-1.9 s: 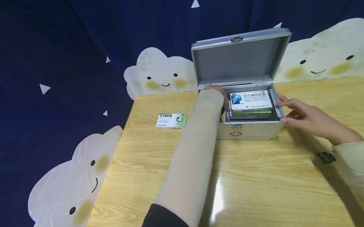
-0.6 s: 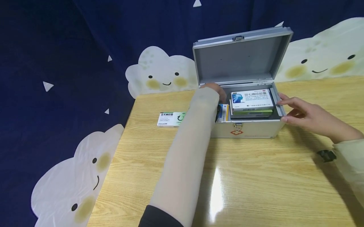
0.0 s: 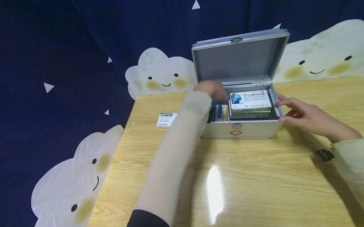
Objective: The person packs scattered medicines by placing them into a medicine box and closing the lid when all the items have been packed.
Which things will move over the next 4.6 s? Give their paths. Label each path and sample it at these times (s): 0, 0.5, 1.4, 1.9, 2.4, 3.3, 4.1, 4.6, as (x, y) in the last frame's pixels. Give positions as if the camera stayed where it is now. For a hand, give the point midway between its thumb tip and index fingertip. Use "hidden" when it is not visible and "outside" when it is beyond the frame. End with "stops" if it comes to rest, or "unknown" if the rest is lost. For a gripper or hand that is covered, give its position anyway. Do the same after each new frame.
green and white medicine box: (168, 120) (168, 120) (168, 120) (168, 120) (168, 120) (173, 121) (177, 120) (177, 121)
left hand: (225, 95) (229, 100) (226, 92) (189, 97) (178, 109) (169, 116) (178, 121) (179, 122)

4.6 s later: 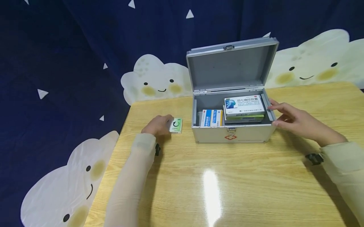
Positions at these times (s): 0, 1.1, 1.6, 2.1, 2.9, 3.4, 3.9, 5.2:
green and white medicine box: (172, 125) (172, 125) (170, 119) (169, 113) (193, 106) (203, 102) (206, 101) (210, 109)
left hand: (175, 126) (175, 122) (174, 113) (174, 106) (198, 97) (209, 96) (211, 93) (218, 109)

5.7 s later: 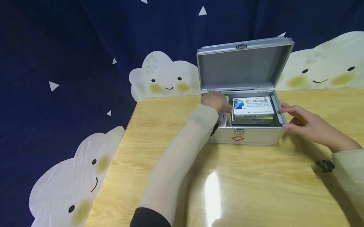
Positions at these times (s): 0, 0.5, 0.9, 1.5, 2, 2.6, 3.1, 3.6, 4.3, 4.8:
green and white medicine box: (224, 112) (223, 114) (223, 117) (223, 119) (223, 119) (224, 119) (221, 119) (217, 118) stops

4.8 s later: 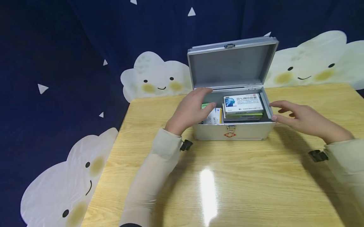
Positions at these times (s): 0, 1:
left hand: (214, 97) (193, 79)
right hand: (271, 111) (286, 68)

